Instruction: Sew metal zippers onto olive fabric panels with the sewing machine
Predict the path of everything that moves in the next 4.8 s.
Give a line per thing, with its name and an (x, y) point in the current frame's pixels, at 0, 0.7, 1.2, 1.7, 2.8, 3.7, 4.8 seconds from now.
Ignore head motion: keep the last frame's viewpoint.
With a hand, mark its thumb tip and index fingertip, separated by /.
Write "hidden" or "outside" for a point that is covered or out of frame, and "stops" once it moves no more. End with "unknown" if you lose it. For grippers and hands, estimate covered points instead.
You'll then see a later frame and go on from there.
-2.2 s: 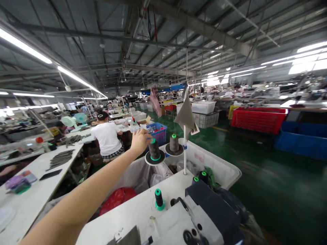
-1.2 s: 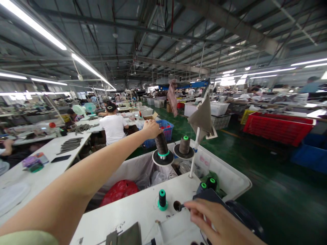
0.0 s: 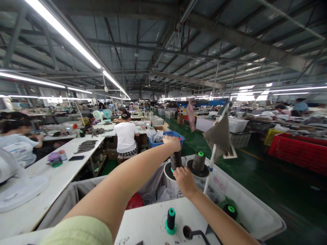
left hand: (179, 145)/(175, 141) (179, 145)/(176, 141) (183, 149)/(179, 146) (174, 138)/(172, 138) (187, 135)/(182, 136) (175, 105)/(174, 108) (174, 101)/(174, 102)
right hand: (176, 172)/(175, 176) (176, 172)/(176, 176) (169, 169)/(166, 169) (164, 145)/(165, 141) (187, 129)/(180, 127) (187, 104)/(184, 106) (183, 106)/(182, 107)

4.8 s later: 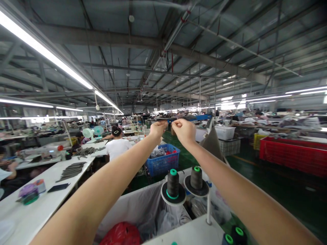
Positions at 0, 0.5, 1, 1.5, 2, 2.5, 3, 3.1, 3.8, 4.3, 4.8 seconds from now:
left hand: (165, 119)/(165, 120) (168, 121)/(168, 121) (168, 120)/(168, 121) (165, 132)/(166, 135) (171, 206)/(171, 210) outside outside outside (98, 224)/(98, 224) outside outside
right hand: (174, 123)/(173, 125) (173, 123)/(173, 124) (171, 123)/(172, 123) (173, 134)/(174, 133) (169, 202)/(169, 205) outside outside outside outside outside outside

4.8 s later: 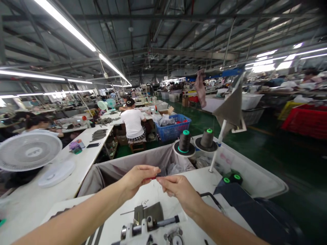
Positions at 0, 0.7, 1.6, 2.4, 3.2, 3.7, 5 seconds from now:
left hand: (160, 171)/(159, 173) (172, 169)/(170, 177) (184, 180)/(179, 187) (168, 164)/(171, 168) (169, 159)/(165, 162) (169, 161)/(171, 164) (168, 159)/(164, 165)
right hand: (158, 178)/(163, 190) (168, 181)/(175, 195) (180, 189)/(178, 195) (172, 171)/(177, 178) (176, 167)/(176, 177) (175, 170)/(170, 176) (171, 160)/(169, 161)

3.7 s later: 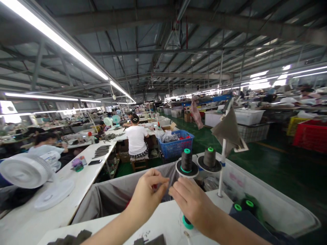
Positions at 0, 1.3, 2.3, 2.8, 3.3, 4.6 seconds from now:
left hand: (169, 182)/(172, 186) (169, 180)/(166, 186) (152, 184)/(149, 190) (164, 205)/(157, 217) (160, 189)/(154, 198) outside
right hand: (175, 192)/(171, 198) (172, 181)/(170, 182) (183, 190)/(181, 184) (154, 225)/(148, 236) (157, 224)/(151, 231) outside

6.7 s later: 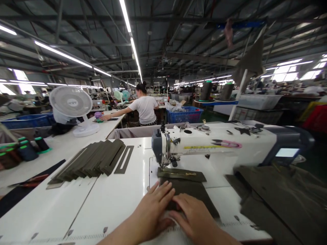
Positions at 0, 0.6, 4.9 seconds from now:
olive fabric panel with metal zipper: (185, 190) (186, 188) (189, 183)
left hand: (171, 219)/(175, 193) (179, 216)/(184, 195) (187, 206)/(191, 186)
right hand: (177, 207)/(175, 202) (215, 211)/(214, 208) (252, 178)/(260, 183)

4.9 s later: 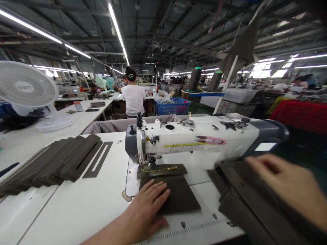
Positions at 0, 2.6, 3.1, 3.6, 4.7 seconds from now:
olive fabric panel with metal zipper: (168, 189) (167, 180) (163, 188) (162, 187) (162, 185)
left hand: (163, 214)/(169, 190) (190, 206)/(195, 192) (141, 180)/(142, 175) (141, 176)/(143, 177) (142, 173)/(140, 177)

